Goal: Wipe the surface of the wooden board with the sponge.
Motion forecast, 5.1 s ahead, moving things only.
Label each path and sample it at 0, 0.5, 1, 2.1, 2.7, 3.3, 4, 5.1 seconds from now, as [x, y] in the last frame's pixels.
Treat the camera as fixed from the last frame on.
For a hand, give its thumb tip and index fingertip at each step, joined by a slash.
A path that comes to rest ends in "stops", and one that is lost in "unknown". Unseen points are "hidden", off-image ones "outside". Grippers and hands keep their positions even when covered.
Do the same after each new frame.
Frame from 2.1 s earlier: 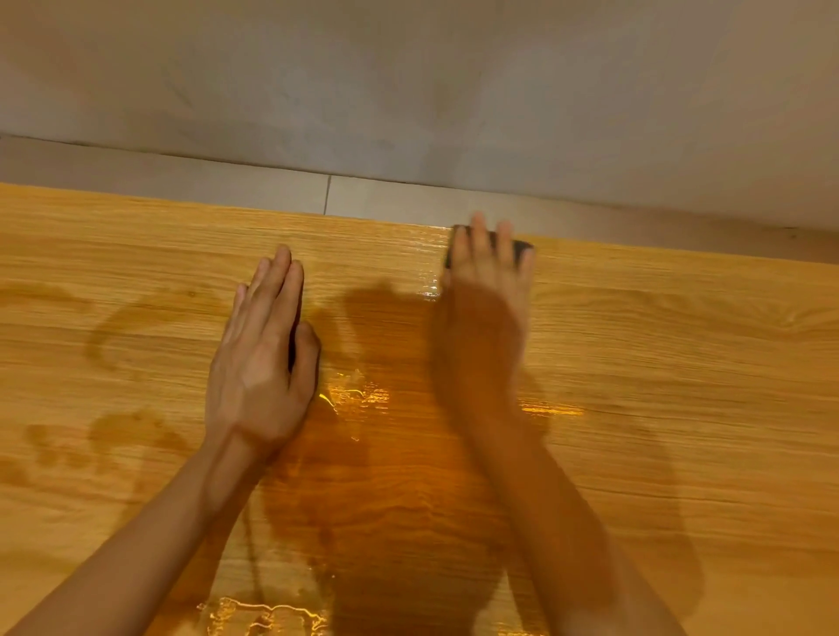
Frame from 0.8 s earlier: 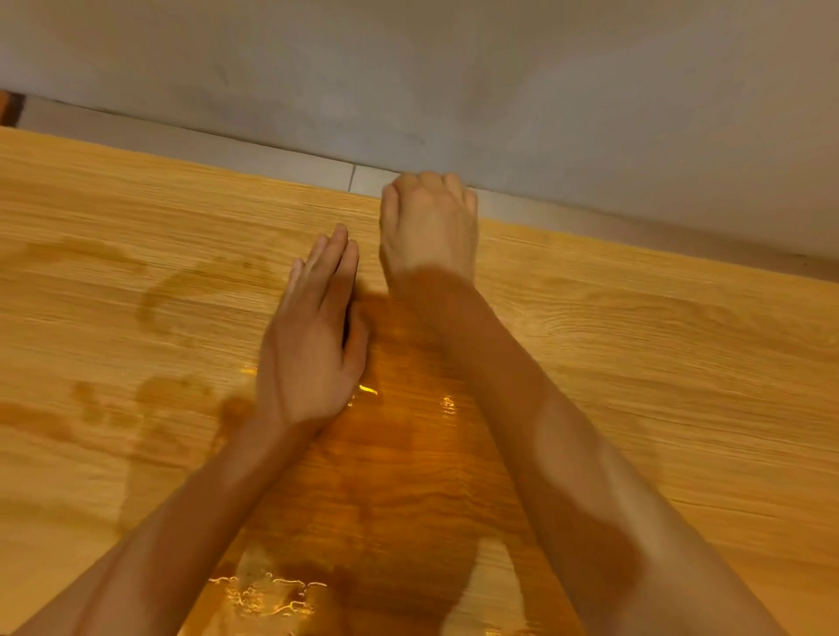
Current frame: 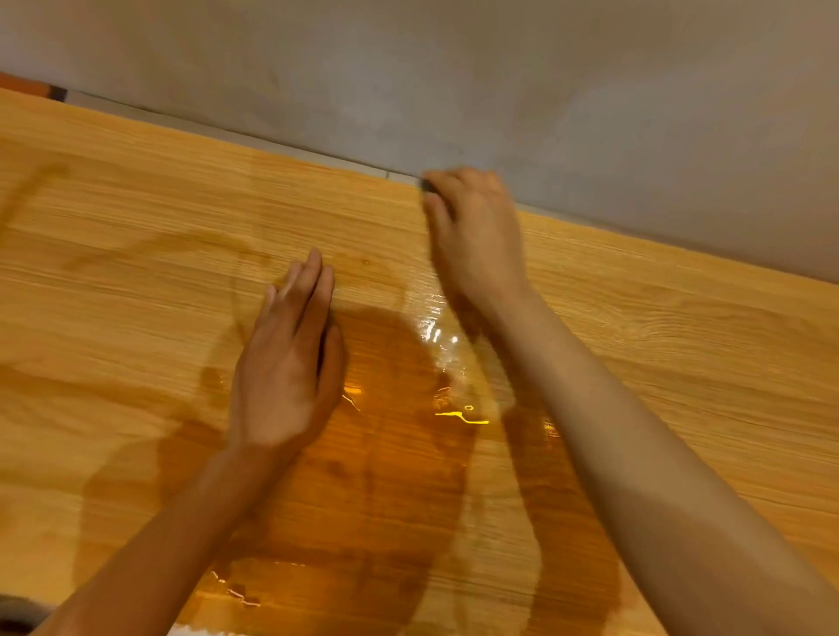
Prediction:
dark gray sponge: [454, 191] [430, 319] [411, 321] [459, 384] [500, 414] [410, 385] [382, 425] [382, 486]
left hand: [330, 321]/[322, 265] [329, 319]/[320, 260] [328, 320]/[320, 260] [323, 319]/[316, 258] [324, 318]/[319, 259] [304, 390]/[293, 328] [291, 415]/[279, 351] [290, 413]/[277, 352]
right hand: [433, 188]/[427, 182] [399, 334]/[402, 296] [380, 334]/[384, 295] [426, 397]/[436, 352] [467, 422]/[475, 377] [371, 400]/[388, 350] [344, 453]/[354, 396] [353, 515]/[362, 456]

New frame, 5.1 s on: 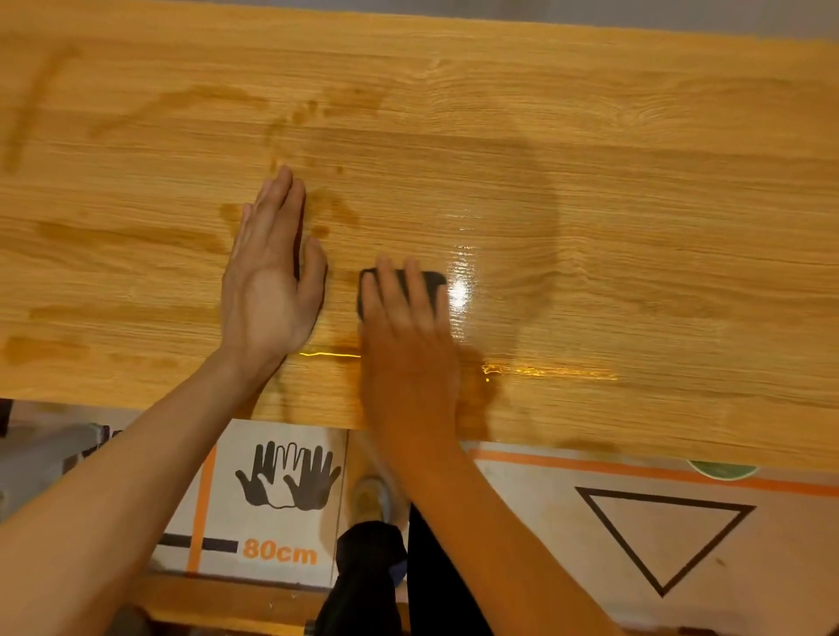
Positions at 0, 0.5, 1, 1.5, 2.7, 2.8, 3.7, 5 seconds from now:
dark gray sponge: [402, 296] [455, 318] [562, 369] [583, 419] [444, 417] [361, 409] [421, 420] [261, 393]
left hand: [308, 232]/[288, 178] [303, 238]/[294, 187] [264, 300]/[260, 246] [263, 297]/[258, 246] [261, 299]/[256, 248] [264, 297]/[257, 246] [154, 297]/[152, 246] [147, 295]/[150, 250]
right hand: [380, 329]/[380, 266] [413, 328]/[432, 276] [527, 374]/[555, 334] [559, 414]/[574, 377] [445, 436]/[415, 415] [369, 429]/[338, 411] [430, 448]/[399, 414] [273, 418]/[220, 384]

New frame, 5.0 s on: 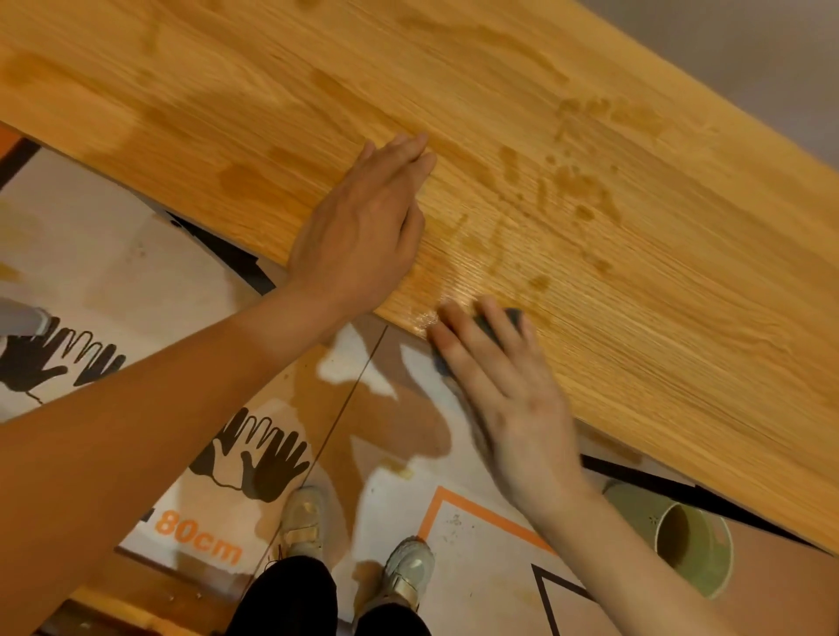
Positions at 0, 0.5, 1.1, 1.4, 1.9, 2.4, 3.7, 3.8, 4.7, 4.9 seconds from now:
dark gray sponge: [477, 342] [467, 297] [484, 287] [505, 306] [532, 333] [635, 311] [555, 152] [534, 139] [637, 144] [552, 72]
left hand: [410, 193]/[420, 151] [414, 193]/[426, 150] [424, 192]/[430, 148] [421, 198]/[429, 152] [420, 201]/[429, 150] [427, 203]/[430, 154] [452, 75]/[463, 39] [453, 79]/[466, 41] [451, 82]/[464, 45] [454, 88]/[468, 46]
right hand: [462, 374]/[446, 314] [436, 305]/[441, 265] [456, 304]/[451, 263] [469, 311]/[479, 269] [504, 345]/[502, 300] [610, 320]/[602, 281] [528, 142]/[529, 124] [509, 139]/[508, 118] [609, 134]/[620, 118] [528, 68]/[530, 51]

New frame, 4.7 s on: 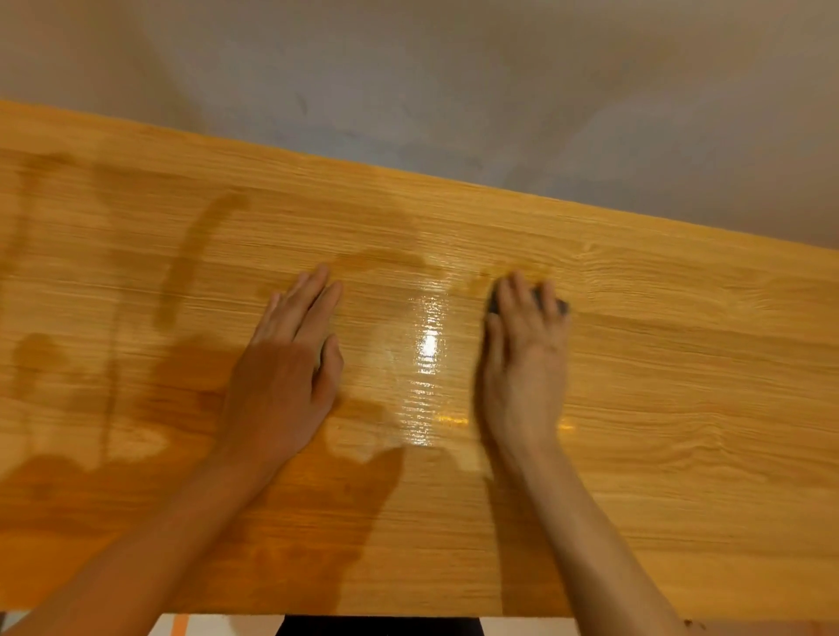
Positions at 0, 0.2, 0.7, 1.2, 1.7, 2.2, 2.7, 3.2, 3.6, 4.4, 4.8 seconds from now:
dark gray sponge: [527, 312] [424, 275] [434, 256] [500, 233] [554, 236] [499, 202] [526, 189] [457, 168] [322, 146] [313, 172] [335, 157]
left hand: [332, 333]/[332, 278] [337, 335]/[336, 281] [340, 283]/[331, 231] [335, 230]/[321, 183] [334, 235]/[323, 187] [333, 232]/[319, 191] [333, 234]/[321, 189] [324, 233]/[313, 182] [204, 261]/[199, 214] stops
right hand: [497, 313]/[503, 282] [399, 288]/[397, 256] [410, 281]/[411, 234] [469, 257]/[471, 228] [527, 245]/[526, 212] [480, 226]/[478, 193] [507, 199]/[507, 178] [426, 154]/[441, 178] [274, 126]/[304, 153] [284, 187]/[290, 161] [302, 156]/[316, 129]

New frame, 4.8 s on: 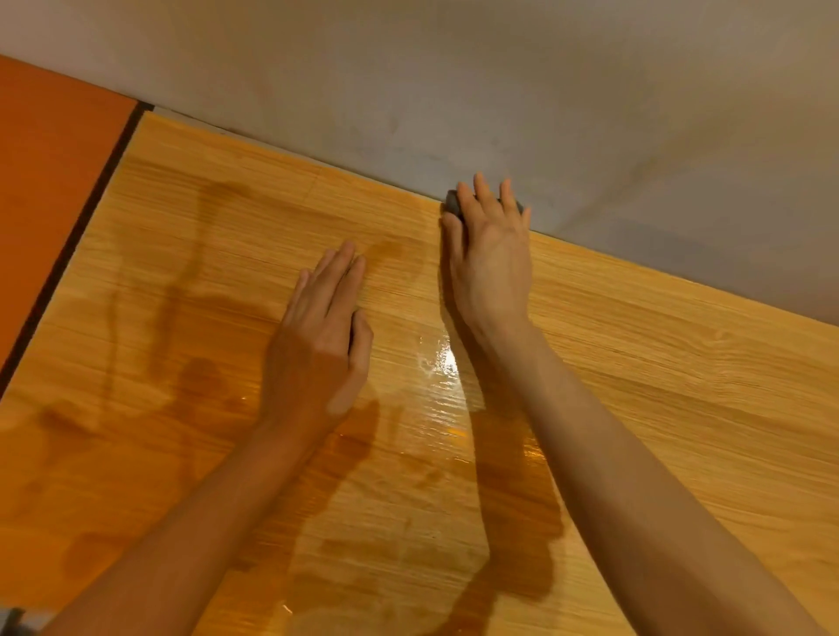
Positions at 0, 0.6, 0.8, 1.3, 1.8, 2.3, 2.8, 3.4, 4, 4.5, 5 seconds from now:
dark gray sponge: [485, 215] [484, 283] [465, 353] [506, 360] [524, 415] [463, 416] [481, 387] [419, 347] [384, 441] [406, 484] [437, 518]
left hand: [352, 308]/[353, 256] [358, 310]/[352, 257] [358, 306]/[353, 253] [364, 308]/[354, 250] [361, 306]/[351, 254] [364, 305]/[352, 251] [365, 308]/[352, 251] [310, 424]/[299, 359] [285, 450]/[275, 387] [281, 445]/[269, 382] [285, 446]/[273, 380]
right hand: [458, 212]/[468, 184] [453, 290]/[467, 252] [438, 369]/[438, 329] [478, 370]/[481, 329] [498, 424]/[499, 377] [428, 426]/[433, 383] [446, 393]/[454, 354] [386, 359]/[393, 322] [350, 464]/[356, 415] [372, 508]/[377, 456] [399, 538]/[408, 481]

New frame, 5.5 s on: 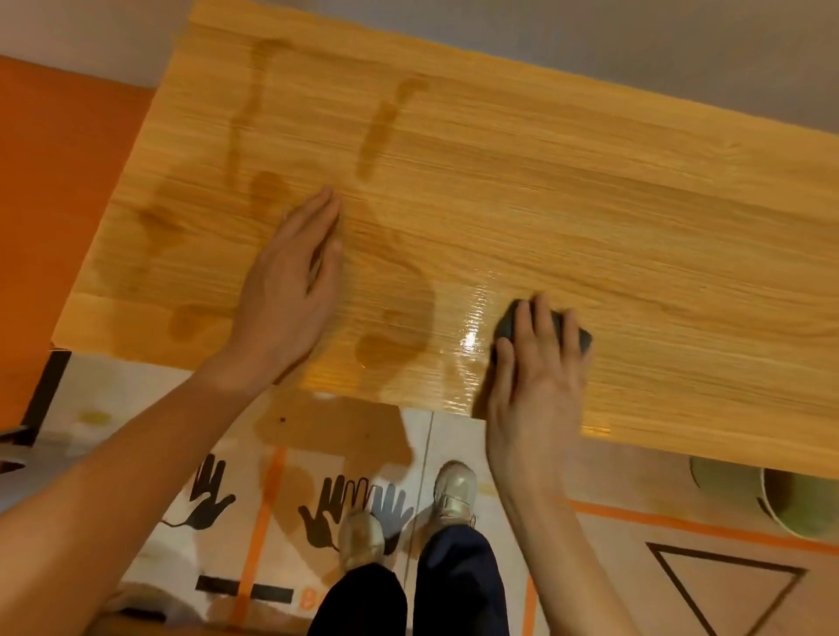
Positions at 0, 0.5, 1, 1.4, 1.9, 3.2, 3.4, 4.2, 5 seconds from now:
dark gray sponge: [541, 336] [604, 388] [571, 386] [455, 394] [385, 376] [233, 343] [257, 337] [289, 330] [388, 201]
left hand: [335, 235]/[334, 192] [314, 295]/[311, 241] [312, 292]/[312, 239] [310, 289]/[311, 239] [305, 288]/[312, 238] [181, 265]/[192, 220] [186, 267]/[192, 219] [188, 274]/[195, 218] [194, 277]/[199, 222]
right hand: [510, 338]/[524, 305] [582, 385]/[598, 351] [544, 383]/[543, 344] [438, 412]/[425, 373] [377, 402]/[363, 376] [214, 373]/[206, 337] [234, 343]/[225, 310] [262, 332]/[268, 290] [365, 200]/[365, 176]

